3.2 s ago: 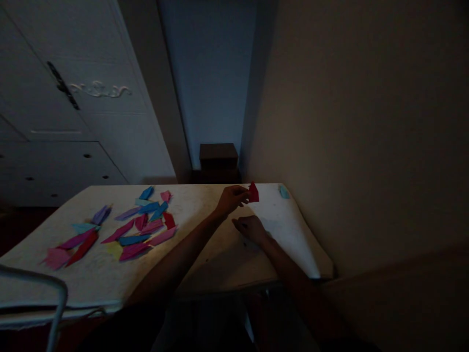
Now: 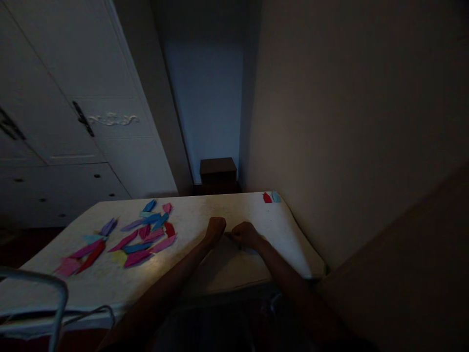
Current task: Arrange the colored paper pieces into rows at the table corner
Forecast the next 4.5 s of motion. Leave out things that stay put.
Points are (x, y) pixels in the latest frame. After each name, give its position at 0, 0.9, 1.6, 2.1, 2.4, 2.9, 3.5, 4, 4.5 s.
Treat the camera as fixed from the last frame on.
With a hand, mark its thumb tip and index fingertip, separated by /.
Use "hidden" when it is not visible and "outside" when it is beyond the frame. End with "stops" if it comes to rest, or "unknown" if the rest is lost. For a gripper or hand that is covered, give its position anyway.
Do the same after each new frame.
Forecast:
small magenta folded paper piece: (144, 232) (144, 232) (144, 232) (143, 236) (140, 238) (145, 224) (152, 246) stops
right hand: (225, 235)/(236, 242) (193, 232)/(211, 238) (155, 230)/(156, 221) (149, 232)/(150, 232) (148, 232)/(149, 233) (150, 226)/(151, 224) (154, 249)/(157, 250) (158, 250)/(164, 251) (159, 250)/(164, 253)

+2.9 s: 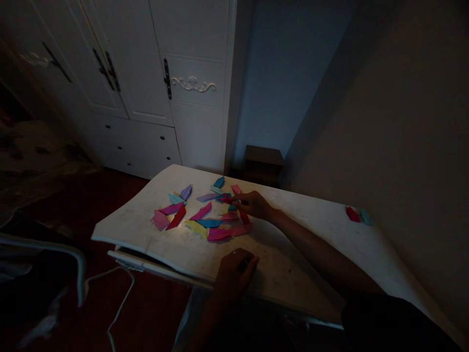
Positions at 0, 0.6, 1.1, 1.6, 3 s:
small magenta folded paper piece: (227, 200) (246, 229) (241, 232) (243, 232) (259, 220)
left hand: (256, 258)/(255, 264) (251, 245)/(243, 233) (242, 239)/(242, 237) (244, 237)/(242, 236) (244, 235)/(243, 236)
right hand: (233, 204)/(229, 201) (251, 235)/(246, 234) (251, 236)/(248, 237) (251, 236)/(249, 239) (263, 225)/(263, 229)

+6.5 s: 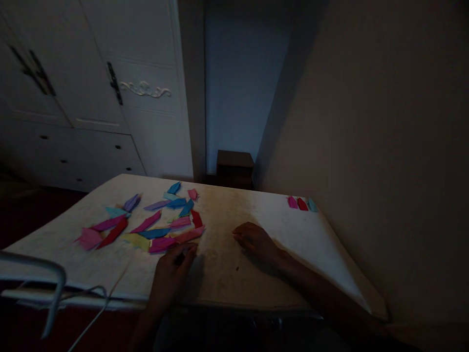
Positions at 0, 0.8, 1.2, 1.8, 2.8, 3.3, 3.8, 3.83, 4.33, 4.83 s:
light pink folded paper piece: (89, 239) (89, 239) (83, 241) (68, 251) (265, 209) (279, 200) (278, 200) (278, 200) (282, 198) (283, 200)
left hand: (196, 248)/(198, 247) (150, 242)/(156, 242) (91, 242)/(78, 234) (87, 246)/(74, 234) (265, 203)/(258, 204) (278, 194)/(275, 194) (277, 195)/(273, 193) (277, 195)/(273, 193) (281, 199)/(278, 193) (281, 198)/(278, 199)
right hand: (236, 236)/(233, 238) (230, 251)/(236, 258) (231, 252)/(236, 259) (231, 252)/(236, 258) (232, 248)/(231, 248) (229, 247)/(224, 242) (227, 248)/(222, 238) (227, 249)/(222, 238) (229, 248)/(225, 240) (231, 248)/(228, 247)

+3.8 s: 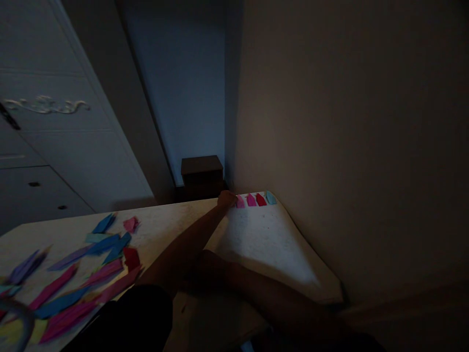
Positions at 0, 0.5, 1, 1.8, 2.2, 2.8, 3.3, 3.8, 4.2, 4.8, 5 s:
salmon pink folded paper piece: (130, 224) (130, 224) (130, 224) (130, 224) (130, 224) (130, 224) (131, 228) (143, 228) (134, 252) (126, 292) (119, 296)
left hand: (238, 197)/(234, 196) (240, 202)/(238, 195) (240, 201)/(239, 201) (167, 277)/(175, 269) (140, 306)/(153, 294) (137, 312)/(150, 301) (128, 313)/(142, 303) (119, 314)/(133, 303) (120, 307)/(131, 292) (136, 302)/(133, 288) (131, 300)/(131, 290)
right hand: (175, 287)/(171, 273) (178, 286)/(174, 275) (181, 283)/(178, 282) (180, 279)/(186, 282) (176, 278)/(186, 280) (140, 248)/(146, 242) (131, 233)/(129, 234) (138, 231)/(138, 231) (132, 245)/(139, 242) (121, 291)/(129, 282) (122, 295)/(127, 284)

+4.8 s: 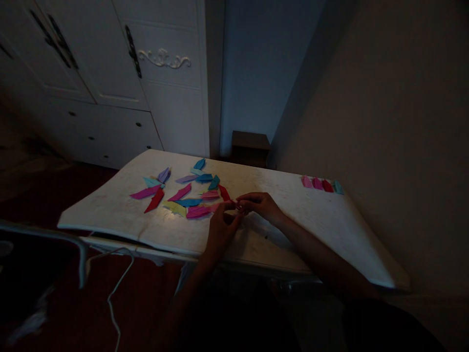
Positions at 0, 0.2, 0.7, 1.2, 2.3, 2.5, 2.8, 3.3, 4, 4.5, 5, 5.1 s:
salmon pink folded paper piece: (239, 206) (236, 206) (233, 207) (250, 191) (290, 179) (294, 177) stops
left hand: (243, 214)/(236, 207) (242, 212)/(236, 207) (235, 209)/(234, 207) (240, 210)/(237, 209) (244, 216)/(241, 214) (245, 216)/(242, 214) (245, 217)/(241, 214) (244, 218)/(241, 216) (245, 216)/(243, 215) (243, 217)/(244, 217) (199, 210)/(198, 202) (197, 213)/(197, 203)
right hand: (240, 203)/(236, 202) (242, 206)/(237, 203) (240, 208)/(236, 202) (253, 191)/(252, 193) (288, 181)/(288, 181) (285, 182)/(291, 180) (284, 182)/(292, 177) (284, 181)/(290, 178) (264, 188)/(263, 192) (255, 203)/(261, 212) (256, 206)/(263, 215) (256, 206)/(263, 215)

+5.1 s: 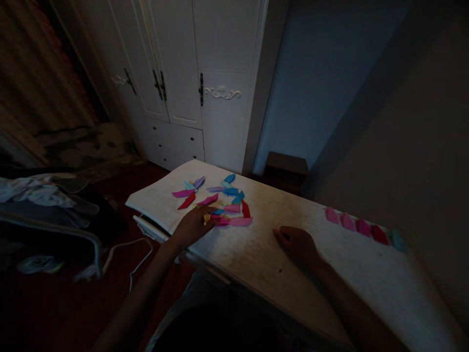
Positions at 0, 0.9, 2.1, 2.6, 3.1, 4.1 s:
long magenta folded paper piece: (221, 221) (225, 215) (402, 253) (405, 259) (412, 264) (410, 265)
left hand: (217, 221)/(219, 212) (227, 218)/(226, 211) (403, 250)/(401, 248) (407, 253)/(395, 253) (418, 270)/(413, 265) (321, 248)/(327, 246)

